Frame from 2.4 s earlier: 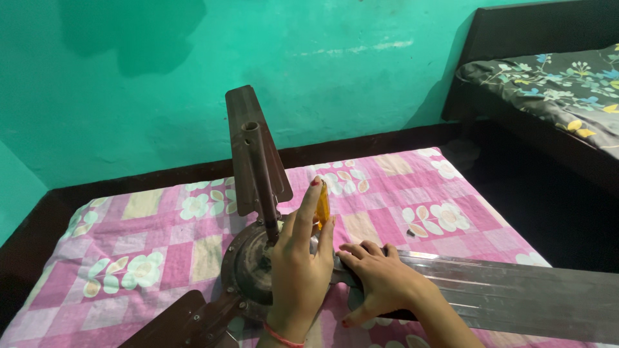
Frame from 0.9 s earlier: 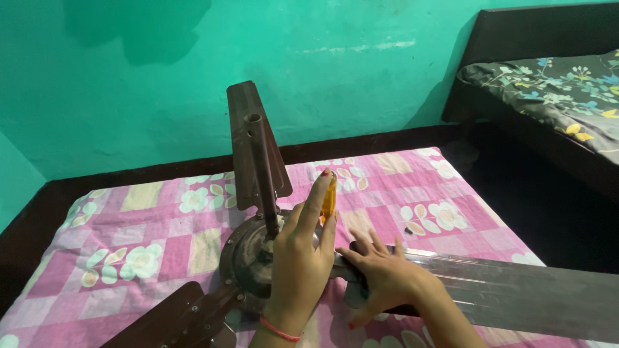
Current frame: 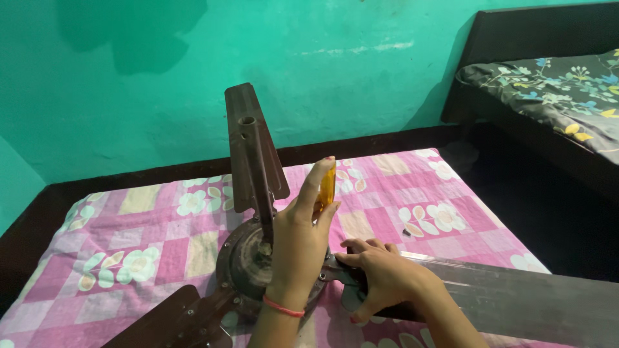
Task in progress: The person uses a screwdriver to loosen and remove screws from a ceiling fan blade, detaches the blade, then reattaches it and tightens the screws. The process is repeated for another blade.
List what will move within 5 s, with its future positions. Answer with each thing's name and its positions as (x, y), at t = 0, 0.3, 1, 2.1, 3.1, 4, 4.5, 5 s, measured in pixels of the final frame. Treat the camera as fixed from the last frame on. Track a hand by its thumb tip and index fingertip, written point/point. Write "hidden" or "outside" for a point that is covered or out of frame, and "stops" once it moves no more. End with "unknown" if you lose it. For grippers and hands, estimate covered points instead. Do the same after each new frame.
brown metal fan blade: (488, 300) (488, 302) (487, 289) (462, 227) (469, 223) (474, 221) stops
left hand: (340, 202)/(325, 157) (345, 201)/(335, 156) (344, 205)/(334, 160) (343, 202)/(332, 158) (344, 201)/(338, 156) (345, 203)/(330, 158) (346, 202)/(327, 158) (342, 197)/(326, 154)
right hand: (363, 326)/(337, 258) (366, 326)/(338, 260) (387, 327)/(340, 255) (445, 230)/(507, 218) (406, 252)/(403, 249) (408, 272)/(404, 252) (406, 260)/(412, 249) (408, 255)/(409, 250)

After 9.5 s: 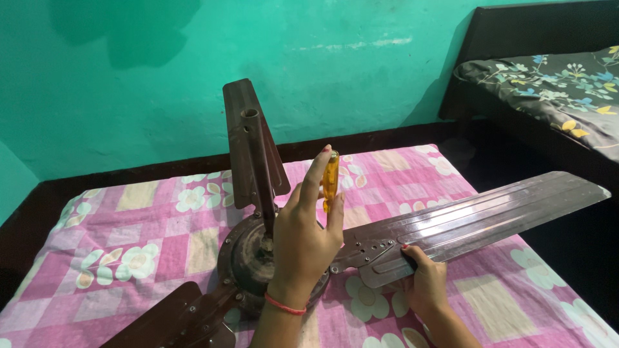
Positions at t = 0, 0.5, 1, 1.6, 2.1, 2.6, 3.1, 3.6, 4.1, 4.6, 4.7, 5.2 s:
brown metal fan blade: (471, 222) (471, 223) (471, 224) (471, 224) (470, 224) (461, 243) (461, 244) (454, 255) (454, 255) (459, 269) stops
right hand: (408, 247)/(408, 246) (408, 248)/(406, 249) (408, 248)/(406, 248) (408, 248)/(406, 249) (408, 247)/(408, 247) (413, 251)/(410, 252) (430, 249)/(444, 246) (412, 219)/(408, 210) (410, 232)/(423, 234) (331, 259)/(326, 246) (330, 259)/(330, 250) (331, 259)/(330, 250)

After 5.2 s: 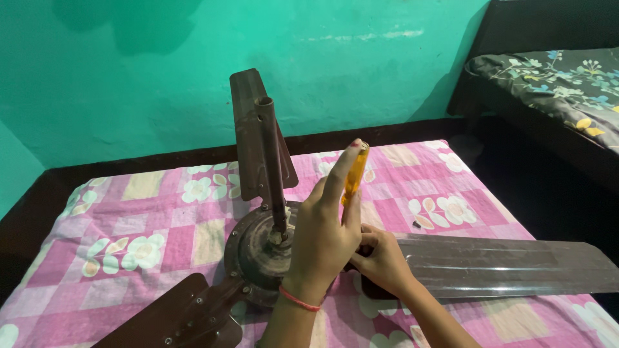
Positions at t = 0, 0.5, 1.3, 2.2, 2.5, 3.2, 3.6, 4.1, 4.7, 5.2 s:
right hand: (344, 254)/(342, 245) (344, 255)/(343, 246) (345, 255)/(345, 249) (345, 254)/(353, 253) (346, 255)/(351, 251) (346, 254)/(346, 247) stops

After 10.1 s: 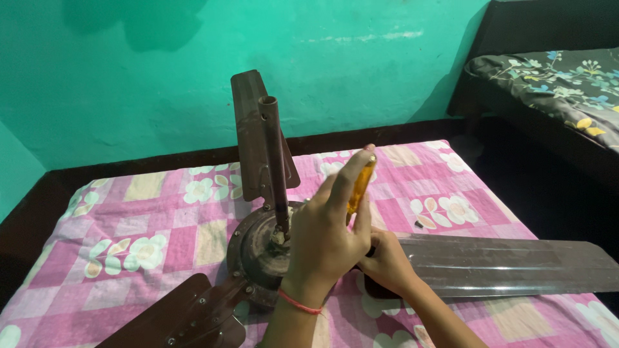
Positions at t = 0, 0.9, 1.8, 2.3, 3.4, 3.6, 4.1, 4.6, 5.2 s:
yellow-handled screwdriver: (360, 188) (347, 184) (359, 184) (360, 188) (364, 185) (364, 190) (360, 186) (363, 186) (356, 184)
left hand: (370, 194)/(365, 149) (359, 186)/(349, 142) (370, 194)/(363, 142) (371, 191)/(364, 144) (374, 196)/(369, 145) (374, 191)/(372, 145) (367, 192)/(366, 140) (372, 190)/(364, 143) (379, 183)/(350, 131)
right hand: (349, 256)/(348, 247) (348, 254)/(344, 244) (349, 255)/(348, 245) (349, 255)/(348, 246) (350, 256)/(350, 247) (350, 256)/(350, 247) (350, 255)/(350, 246) (352, 255)/(348, 246) (356, 245)/(353, 234)

